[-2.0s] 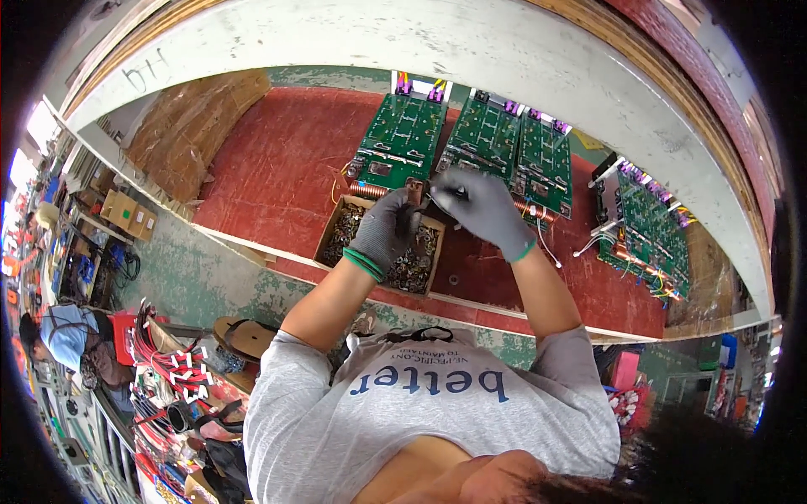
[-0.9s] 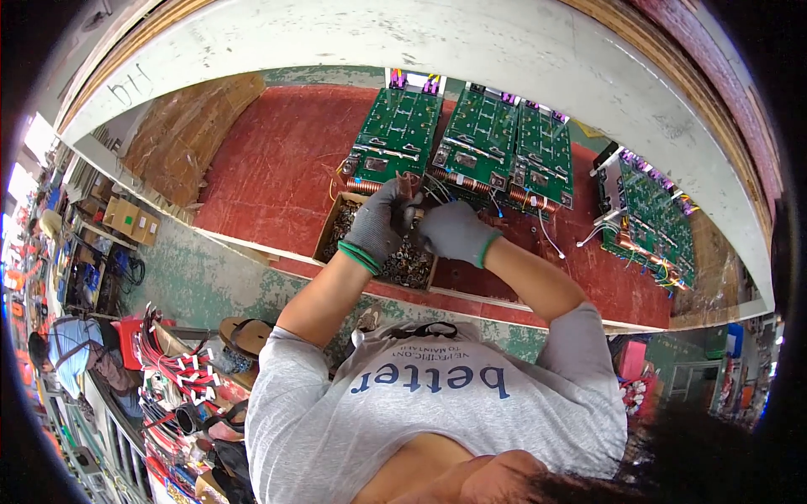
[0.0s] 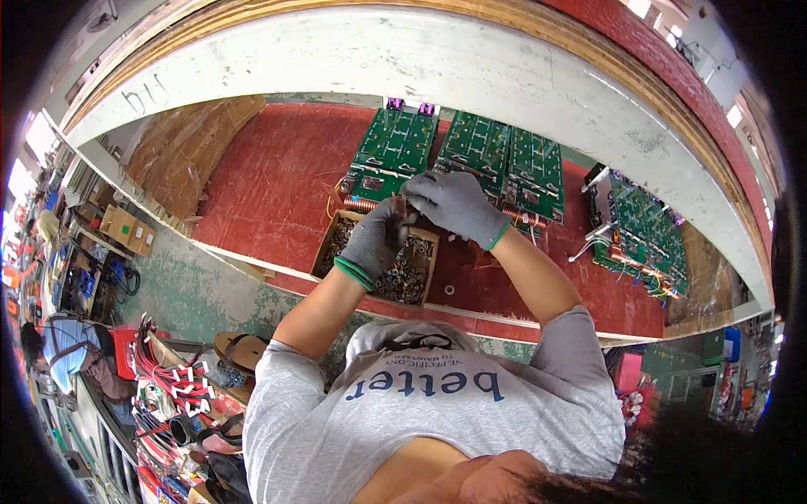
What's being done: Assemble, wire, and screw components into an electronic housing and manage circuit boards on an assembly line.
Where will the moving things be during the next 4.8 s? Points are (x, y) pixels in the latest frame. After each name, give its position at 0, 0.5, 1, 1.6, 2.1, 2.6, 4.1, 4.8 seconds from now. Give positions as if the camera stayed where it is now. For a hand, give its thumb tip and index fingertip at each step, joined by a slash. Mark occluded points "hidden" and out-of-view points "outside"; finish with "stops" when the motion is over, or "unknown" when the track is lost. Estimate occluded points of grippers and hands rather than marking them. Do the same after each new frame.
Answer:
copper terminal strip: (400, 205) (401, 207) (406, 208) (397, 212) (401, 211) (404, 212) (423, 195) (422, 197)
left hand: (399, 205)/(402, 204) (398, 203)/(399, 202) (398, 217)/(404, 209) (394, 231)/(401, 217) (399, 227)/(406, 215) (402, 230)/(407, 215) (411, 200)/(413, 201) (412, 200)/(413, 202)
right hand: (416, 199)/(413, 190) (416, 205)/(410, 195) (414, 201)/(408, 196) (404, 202)/(402, 198) (410, 202)/(400, 194) (406, 202)/(411, 193) (422, 189)/(420, 181) (437, 187)/(441, 189)

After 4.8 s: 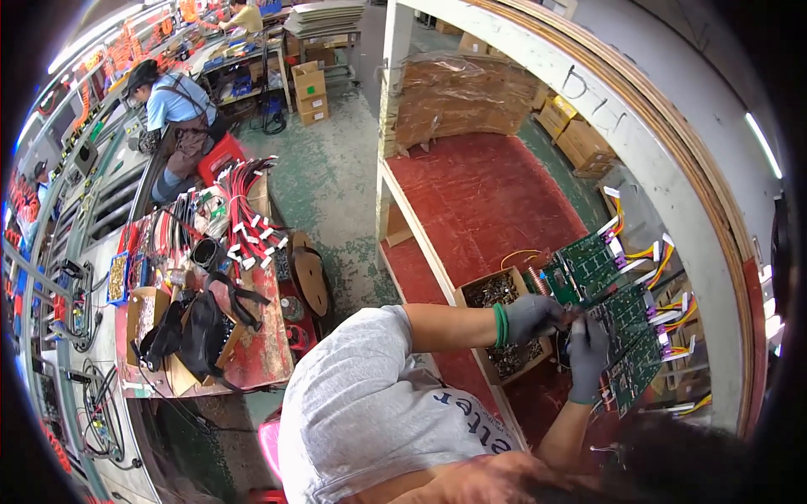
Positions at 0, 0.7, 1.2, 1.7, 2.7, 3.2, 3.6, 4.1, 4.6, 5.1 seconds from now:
green circuit board assembly with yellow wires: (581, 270) (581, 270) (545, 284) (551, 286) (479, 250) outside outside outside outside outside
copper terminal strip: (569, 318) hidden hidden hidden hidden hidden outside outside outside outside
left hand: (563, 313)/(563, 315) (518, 294)/(528, 290) (557, 246)/(565, 241) (579, 236)/(586, 252) (489, 206)/(500, 217) outside outside outside outside outside
right hand: (583, 321)/(581, 324) (584, 327)/(584, 319) (547, 336)/(576, 321) (537, 342)/(576, 340) (548, 396)/(555, 374) outside outside outside outside (135, 499)/(129, 489)

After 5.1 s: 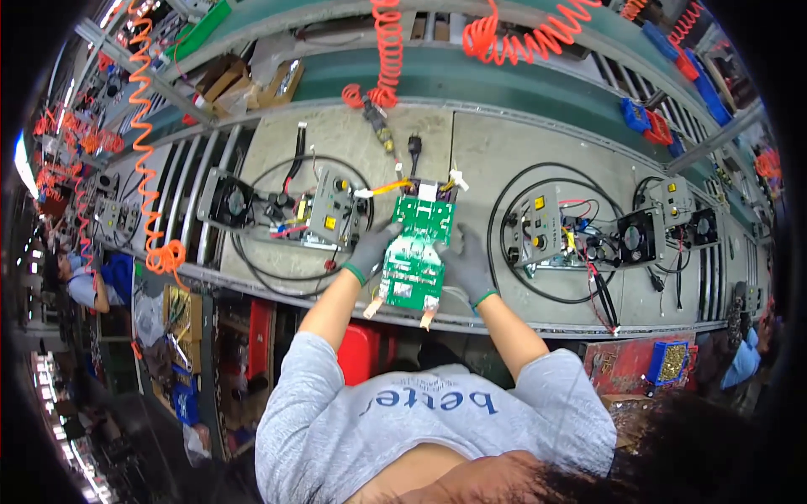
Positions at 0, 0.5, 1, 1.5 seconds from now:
left hand: (395, 225)/(402, 227) (369, 282)/(374, 282) (391, 283)/(384, 286) (365, 278)/(364, 276)
right hand: (443, 245)/(458, 228) (417, 184)/(418, 178) (422, 45)/(421, 51) outside

